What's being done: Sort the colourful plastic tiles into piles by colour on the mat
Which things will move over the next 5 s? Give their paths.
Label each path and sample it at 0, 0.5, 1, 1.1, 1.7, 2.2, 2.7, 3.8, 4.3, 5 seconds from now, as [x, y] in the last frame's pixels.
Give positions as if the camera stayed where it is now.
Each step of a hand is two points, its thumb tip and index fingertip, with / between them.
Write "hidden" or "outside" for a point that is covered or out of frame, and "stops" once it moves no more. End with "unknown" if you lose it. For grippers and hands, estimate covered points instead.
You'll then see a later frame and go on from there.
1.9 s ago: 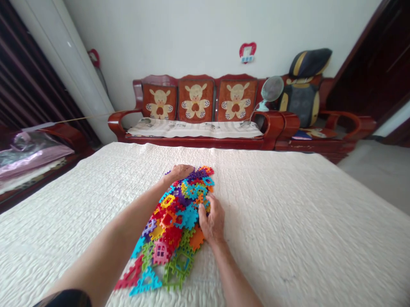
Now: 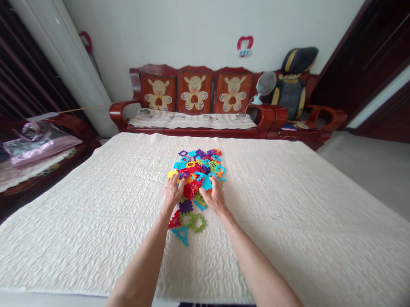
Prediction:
green square frame tile: hidden hidden hidden hidden hidden hidden hidden [211, 179] [216, 182] [226, 191]
left hand: [182, 181]/[180, 175] [183, 194]/[177, 185] [182, 176]/[182, 173] [184, 175]/[183, 172] [177, 171]/[179, 172] [180, 171]/[182, 172] [183, 172]/[183, 172] unknown
right hand: [199, 191]/[208, 177] [183, 231]/[193, 195] [192, 199]/[199, 180] [193, 194]/[200, 177] [181, 214]/[187, 189] [183, 204]/[188, 187] [188, 199]/[191, 187] [213, 184]/[211, 178] [218, 187]/[220, 181] [236, 193]/[230, 187]

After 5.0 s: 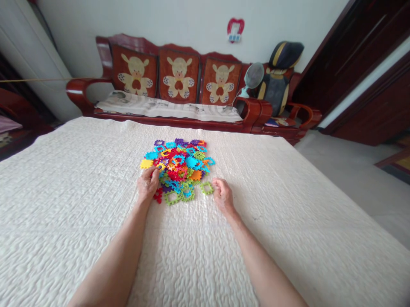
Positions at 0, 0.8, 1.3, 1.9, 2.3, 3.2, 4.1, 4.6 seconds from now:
green square frame tile: [207, 188] [208, 188] [208, 188] [208, 189] [209, 189] [209, 186] [211, 184] [224, 174]
left hand: [157, 170]/[159, 170] [158, 170]/[159, 170] [158, 170]/[159, 170] [158, 170]/[160, 170] [158, 170]/[160, 170] [158, 171]/[159, 171] [147, 175]/[149, 174] [148, 175]/[149, 174]
right hand: [217, 191]/[212, 184] [207, 193]/[208, 179] [208, 194]/[208, 178] [209, 195]/[206, 183] [212, 196]/[206, 183] [209, 192]/[209, 180] [210, 191]/[212, 178] [221, 178]/[225, 169]

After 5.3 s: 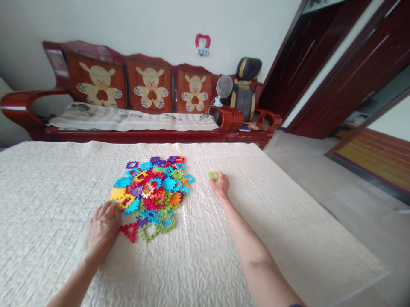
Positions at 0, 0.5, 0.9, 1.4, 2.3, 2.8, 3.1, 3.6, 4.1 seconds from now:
green square frame tile: [213, 176] [213, 171] [213, 172] [214, 172] [209, 162] stops
green lattice tile: [178, 174] [178, 174] [178, 174] [178, 174] [178, 174] [177, 174] [179, 171] [198, 166] [198, 168]
left hand: [119, 208]/[121, 205] [114, 208]/[119, 198] [186, 209]/[193, 204] unknown
right hand: [212, 179]/[216, 173] [212, 174]/[216, 170] [212, 175]/[216, 170] [212, 174]/[216, 170] [196, 167]/[193, 166] [181, 175]/[184, 176] [183, 169]/[187, 171] [205, 167]/[200, 166] [196, 173]/[200, 167]

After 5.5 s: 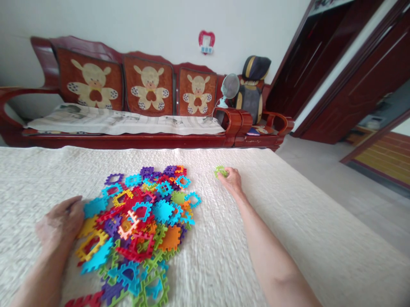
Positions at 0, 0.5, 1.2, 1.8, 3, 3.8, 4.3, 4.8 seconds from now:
solid green square tile: [179, 198] [179, 198] [179, 198] [181, 195] [204, 186] [220, 172] [219, 172] hidden
right hand: [219, 173]/[223, 171] [217, 177]/[223, 172] [183, 194]/[181, 195] [182, 201]/[179, 193] [202, 193]/[204, 184] [221, 175]/[220, 171] [219, 176]/[221, 170] [209, 176]/[207, 174]

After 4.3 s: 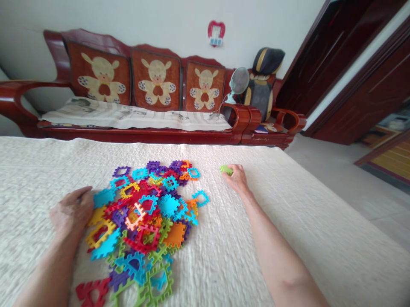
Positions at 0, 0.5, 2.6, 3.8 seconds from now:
right hand: [226, 173]/[228, 168] [215, 173]/[213, 170] [220, 187]/[220, 183] [217, 195]/[222, 187]

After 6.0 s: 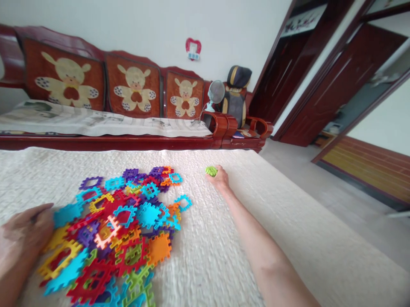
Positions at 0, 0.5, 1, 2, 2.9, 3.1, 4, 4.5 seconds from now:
heap of colourful plastic tiles: [114, 234] [114, 234] [114, 234] [114, 234] [114, 234] [117, 238] [131, 228] [133, 230]
green cut-out square tile: [211, 171] [233, 168] stops
right hand: [208, 175]/[214, 167] [229, 172]/[237, 165] [228, 172]/[240, 164] [180, 226]/[167, 205] [178, 199]/[172, 197] [178, 199]/[172, 199] [179, 203]/[177, 205] [176, 208]/[174, 199]

